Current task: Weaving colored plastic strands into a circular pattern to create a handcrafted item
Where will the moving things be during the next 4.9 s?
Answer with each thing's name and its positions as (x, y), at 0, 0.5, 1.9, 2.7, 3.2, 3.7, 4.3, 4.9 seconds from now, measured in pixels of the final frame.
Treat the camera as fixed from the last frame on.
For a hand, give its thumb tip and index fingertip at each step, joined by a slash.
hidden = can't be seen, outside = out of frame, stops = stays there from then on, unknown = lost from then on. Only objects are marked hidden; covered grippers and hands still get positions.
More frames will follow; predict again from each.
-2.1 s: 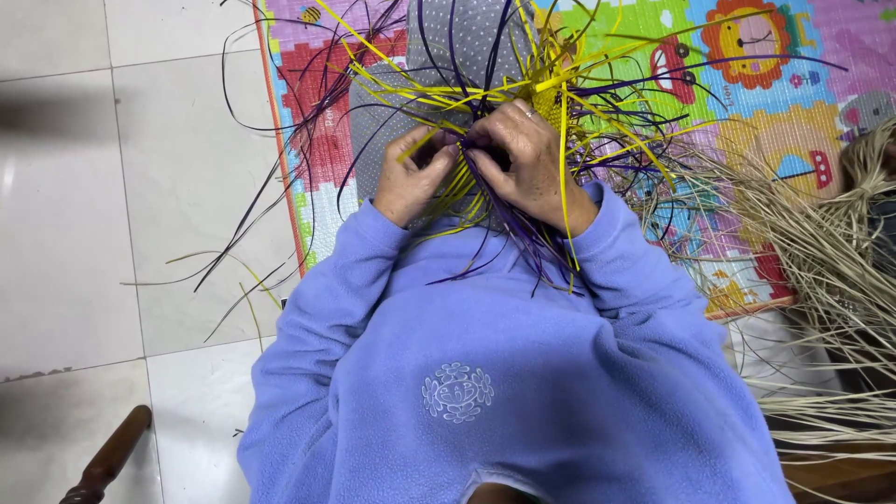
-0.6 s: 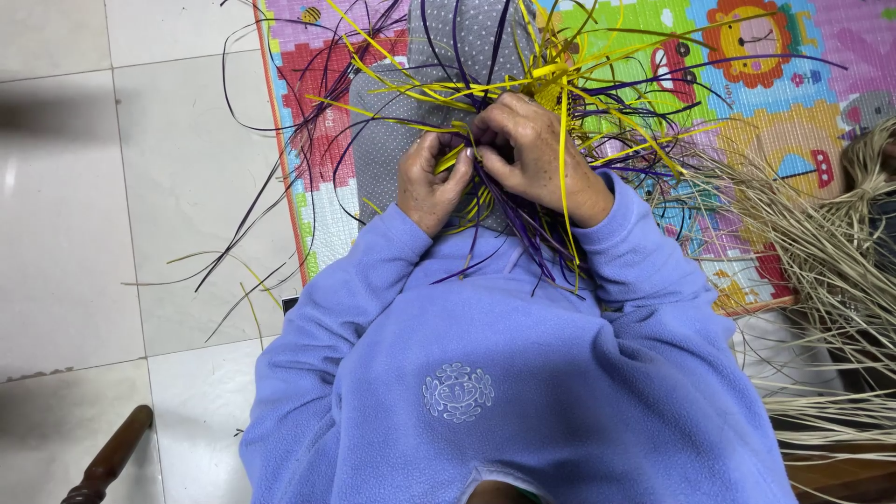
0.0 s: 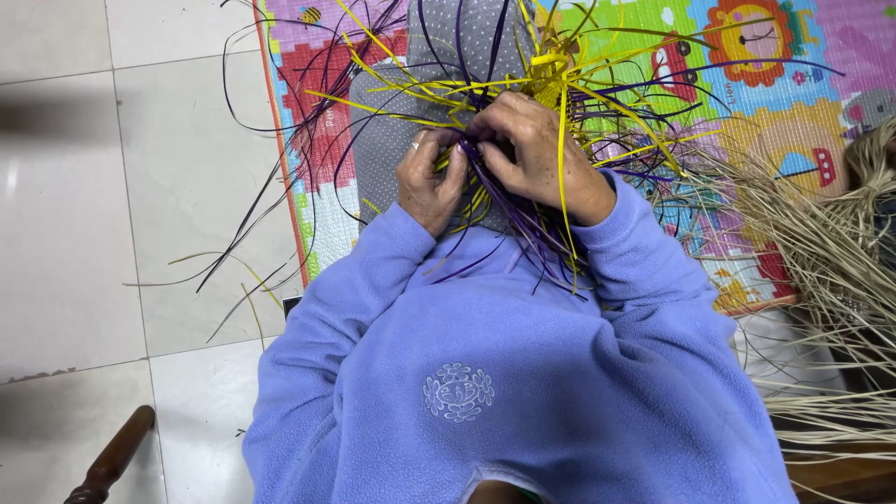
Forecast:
left hand: (459, 144)/(458, 140) (456, 139)/(458, 143) (464, 145)/(455, 146) (459, 154)/(454, 153) (455, 153)/(457, 153) (447, 169)/(457, 152) (449, 153)/(460, 160) (463, 143)/(464, 150)
right hand: (482, 149)/(476, 133) (474, 151)/(472, 133) (471, 154)/(471, 129) (472, 154)/(472, 138) (482, 153)/(473, 145) (483, 152)/(472, 143) (479, 153)/(471, 138) (479, 162)/(481, 152)

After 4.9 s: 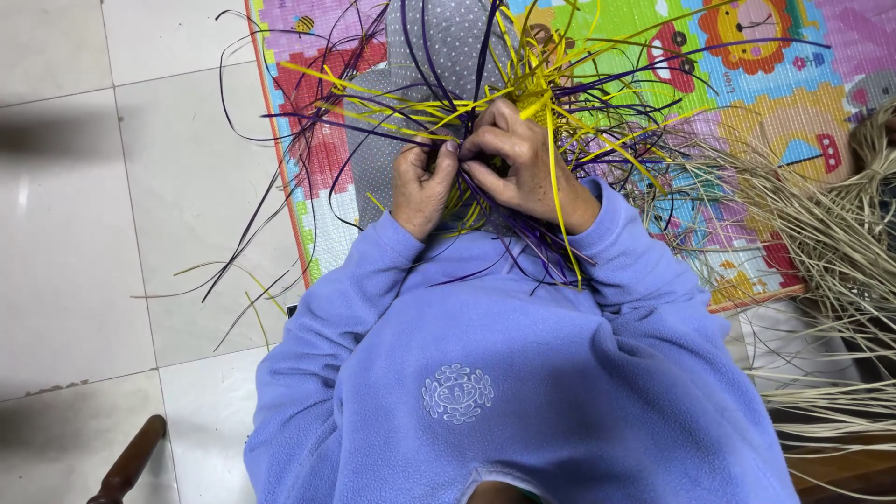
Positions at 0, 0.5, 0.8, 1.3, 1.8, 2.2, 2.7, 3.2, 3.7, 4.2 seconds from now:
right hand: (468, 164)/(469, 155) (476, 168)/(472, 158) (479, 164)/(475, 156) (480, 163)/(482, 158) (482, 167)/(475, 161) (480, 170)/(483, 161) (474, 174)/(475, 158) (484, 176)/(481, 169) (471, 141)/(457, 138) (477, 145)/(458, 139)

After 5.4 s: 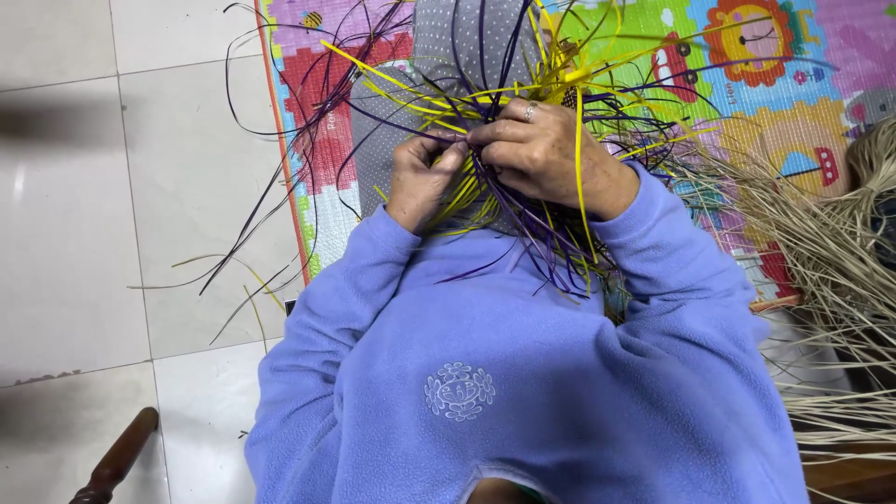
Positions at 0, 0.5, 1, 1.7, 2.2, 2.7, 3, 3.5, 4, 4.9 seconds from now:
right hand: (493, 158)/(489, 162) (495, 158)/(498, 158) (479, 152)/(480, 147) (491, 162)/(473, 137) (478, 156)/(463, 135) (488, 155)/(469, 136) (488, 159)/(468, 139) (478, 159)/(473, 156) (476, 145)/(468, 150) (491, 163)/(482, 151)

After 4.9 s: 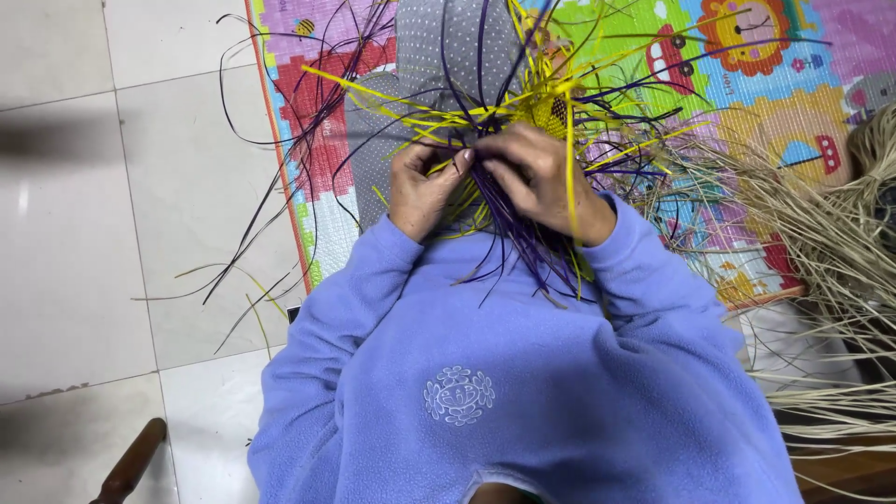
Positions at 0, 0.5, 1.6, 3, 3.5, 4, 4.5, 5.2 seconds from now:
left hand: (469, 157)/(460, 152) (468, 158)/(466, 151) (421, 150)/(435, 149) (448, 165)/(446, 159) (454, 168)/(451, 165) (446, 172)/(444, 171) (451, 171)/(454, 165) (462, 174)/(461, 167)
right hand: (486, 165)/(477, 154) (482, 160)/(469, 156) (473, 175)/(471, 142) (479, 187)/(475, 180) (475, 196)/(477, 186) (475, 197)/(480, 185) (479, 188)/(478, 179) (494, 182)/(495, 180)

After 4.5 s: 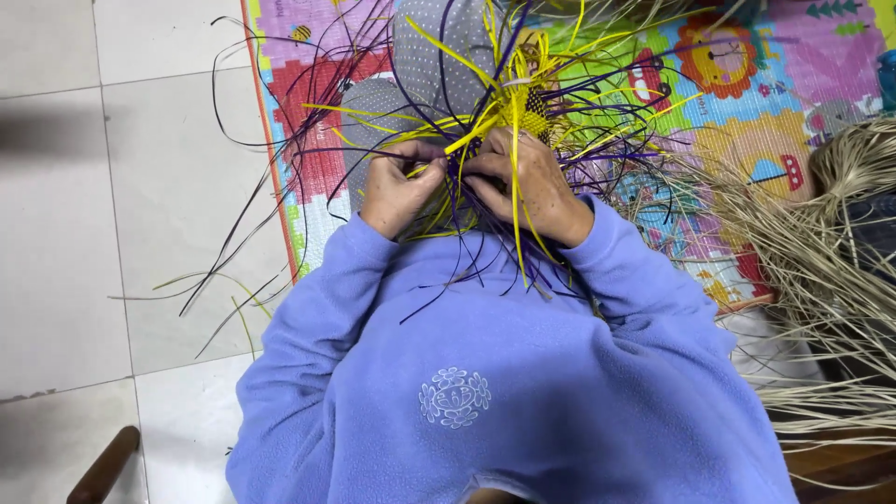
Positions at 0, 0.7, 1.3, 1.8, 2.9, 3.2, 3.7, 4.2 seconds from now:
yellow and purple woven piece with loose strands: (504, 129) (510, 129) (517, 129) (513, 130) (503, 135) (511, 136) (510, 137) (490, 110)
left hand: (440, 168)/(443, 161) (452, 171)/(451, 163) (463, 175)/(463, 165) (456, 176)/(457, 167) (438, 163)/(435, 157) (458, 167)/(443, 163) (467, 152)/(453, 168) (455, 143)/(445, 157)
right hand: (470, 184)/(468, 175) (484, 178)/(485, 177) (478, 182)/(478, 179) (473, 195)/(475, 186) (470, 195)/(467, 146) (462, 219)/(466, 181) (488, 299)/(454, 245) (476, 263)/(469, 237)

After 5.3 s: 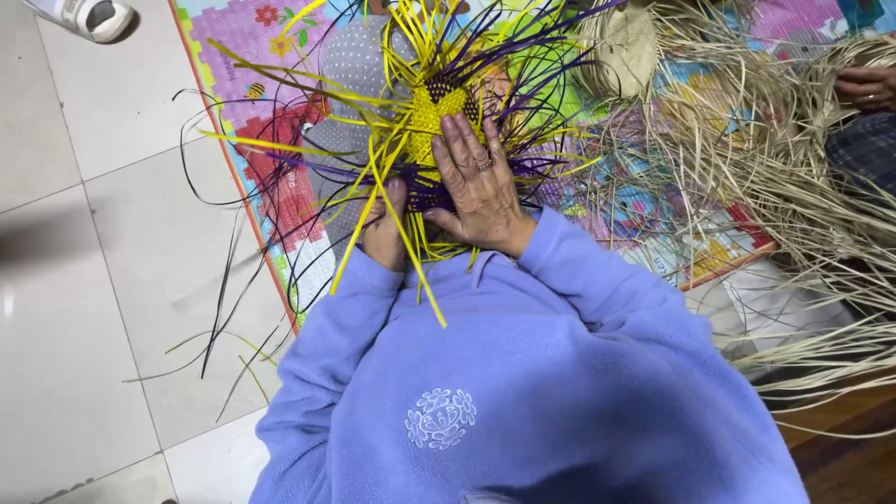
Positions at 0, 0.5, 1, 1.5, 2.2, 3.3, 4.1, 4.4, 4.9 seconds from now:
left hand: (399, 186)/(410, 183) (386, 179)/(392, 198) (372, 247)/(371, 260) (367, 276)/(365, 274) (388, 175)/(383, 197) (393, 172)/(395, 168) (403, 173)/(389, 173) (407, 175)/(394, 171) (389, 166)/(389, 162)
right hand: (420, 218)/(429, 141) (410, 228)/(430, 141) (409, 214)/(435, 134) (414, 213)/(427, 140) (411, 217)/(420, 151) (419, 193)/(415, 174) (394, 169)/(396, 164) (401, 182)/(403, 177) (350, 288)/(339, 282)

